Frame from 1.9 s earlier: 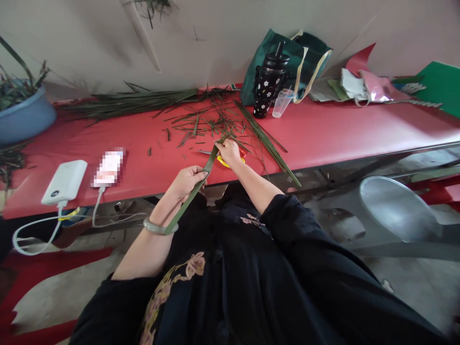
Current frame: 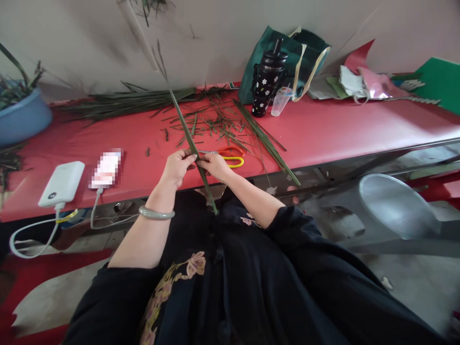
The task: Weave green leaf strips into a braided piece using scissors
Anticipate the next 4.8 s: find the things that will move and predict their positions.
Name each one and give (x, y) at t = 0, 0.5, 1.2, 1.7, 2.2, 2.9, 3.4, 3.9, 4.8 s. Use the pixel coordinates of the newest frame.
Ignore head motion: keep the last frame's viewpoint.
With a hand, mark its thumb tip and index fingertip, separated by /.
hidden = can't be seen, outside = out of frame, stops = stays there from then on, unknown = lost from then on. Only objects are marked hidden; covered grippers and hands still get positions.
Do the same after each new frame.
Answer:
wide green palm leaf: (191, 144) (195, 149) (190, 146) (198, 148) (191, 148) (210, 154) (184, 123) (193, 130) (201, 143)
left hand: (198, 155)/(195, 155) (200, 159)/(197, 161) (205, 156)/(203, 161) (208, 160)/(205, 164) (203, 161)/(200, 163) (208, 160)/(208, 156) (185, 124)/(185, 130) (193, 123)/(192, 129) (207, 148)/(204, 152)
right hand: (196, 162)/(199, 166) (199, 162)/(203, 166) (207, 165)/(206, 164) (207, 166)/(209, 166) (212, 169)/(207, 168) (217, 150)/(217, 151) (208, 128)/(209, 130) (197, 148)/(196, 150) (207, 152)/(206, 153)

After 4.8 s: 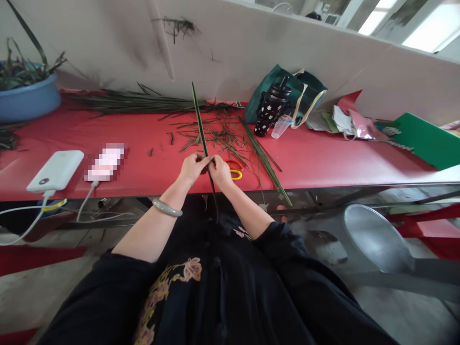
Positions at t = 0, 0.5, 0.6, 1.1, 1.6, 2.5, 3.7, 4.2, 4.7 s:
wide green palm leaf: (206, 151) (201, 151) (203, 152) (203, 159) (204, 161) (204, 162) (191, 165) (197, 170) (216, 150)
left hand: (211, 157)/(206, 161) (205, 162)/(204, 164) (206, 164)/(205, 165) (207, 170)/(207, 171) (207, 173)/(207, 174) (208, 174)/(206, 174) (172, 153)/(168, 152) (146, 147)/(140, 145) (219, 169)/(216, 171)
right hand: (210, 161)/(208, 162) (207, 163)/(207, 164) (208, 165)/(206, 166) (208, 171)/(207, 172) (208, 174)/(208, 174) (209, 174)/(207, 174) (208, 179)/(207, 179) (219, 185)/(219, 187) (215, 159)/(215, 162)

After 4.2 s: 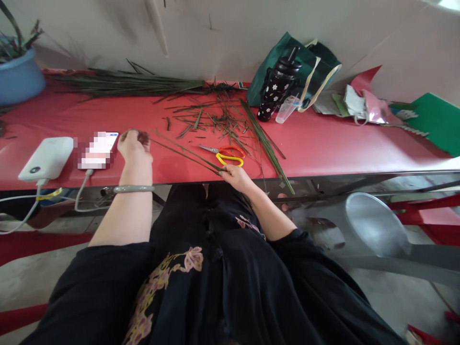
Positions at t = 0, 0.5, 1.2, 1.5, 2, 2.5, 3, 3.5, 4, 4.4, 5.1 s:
wide green palm leaf: (195, 157) (215, 135) (213, 144) (211, 144) (207, 146) (207, 146) (205, 146) (203, 147) (205, 145) (204, 146) (188, 140)
left hand: (139, 133)/(133, 131) (218, 155)/(216, 158) (207, 157)/(206, 159) (213, 160)/(211, 163) (210, 161)/(208, 162) (209, 164)/(207, 165) (210, 160)/(209, 161) (207, 161)/(206, 162) (209, 164)/(207, 165) (207, 163)/(207, 163) (201, 155)/(200, 154)
right hand: (219, 173)/(219, 176) (214, 145)/(214, 149) (211, 154)/(210, 153) (211, 156)/(210, 157) (211, 160)/(209, 162) (212, 163)/(210, 166) (211, 163)/(210, 166) (210, 161)/(208, 165) (211, 162)/(209, 165) (210, 162)/(207, 162) (204, 158)/(205, 158)

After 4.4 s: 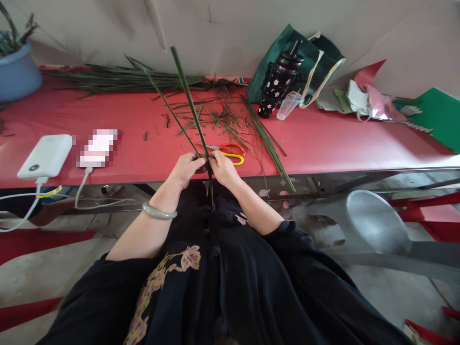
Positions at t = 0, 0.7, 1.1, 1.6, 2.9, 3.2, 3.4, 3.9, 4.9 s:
wide green palm leaf: (203, 144) (187, 137) (190, 136) (186, 135) (173, 156) (193, 154) (218, 130) (206, 137) (205, 140)
left hand: (207, 160)/(207, 161) (201, 153)/(200, 152) (204, 154)/(204, 152) (202, 152)/(200, 150) (137, 113)/(135, 119) unknown
right hand: (210, 159)/(207, 160) (204, 156)/(205, 155) (207, 153)/(206, 154) (204, 154)/(204, 153) (201, 182)/(200, 182) (211, 166)/(211, 169) (217, 142)/(217, 145) (208, 144)/(211, 150) unknown

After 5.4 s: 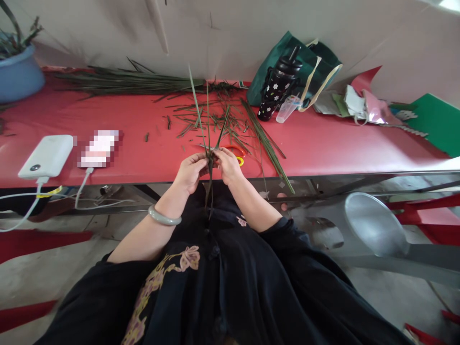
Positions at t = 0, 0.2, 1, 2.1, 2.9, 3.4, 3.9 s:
wide green palm leaf: (209, 146) (210, 146) (210, 147) (198, 138) (202, 145) stops
very thin leaf sliver: (260, 161) (260, 161) (260, 161) (260, 152) (259, 153) (200, 141) (206, 143)
left hand: (210, 161)/(211, 157) (212, 162)/(213, 158) (211, 163)/(213, 158) (192, 152)/(191, 149) (189, 152)/(187, 149) (220, 156)/(218, 159) (219, 163)/(217, 167)
right hand: (214, 150)/(215, 152) (214, 149)/(216, 153) (211, 149)/(213, 153) (259, 151)/(262, 149) (258, 151)/(256, 150) (222, 165)/(220, 165) (219, 168)/(218, 169)

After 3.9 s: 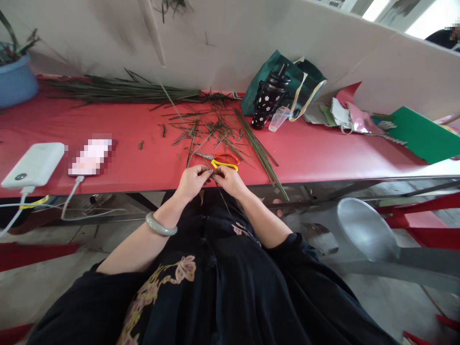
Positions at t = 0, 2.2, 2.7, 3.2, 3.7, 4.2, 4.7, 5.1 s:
narrow green leaf strip: (260, 144) (260, 144) (262, 145) (269, 143) (201, 144) (175, 135) (177, 133) (178, 137)
right hand: (213, 176)/(213, 177) (264, 152)/(266, 152) (268, 157)/(270, 158) (272, 158)/(272, 160) (215, 178)/(216, 179) (204, 183)/(204, 184) stops

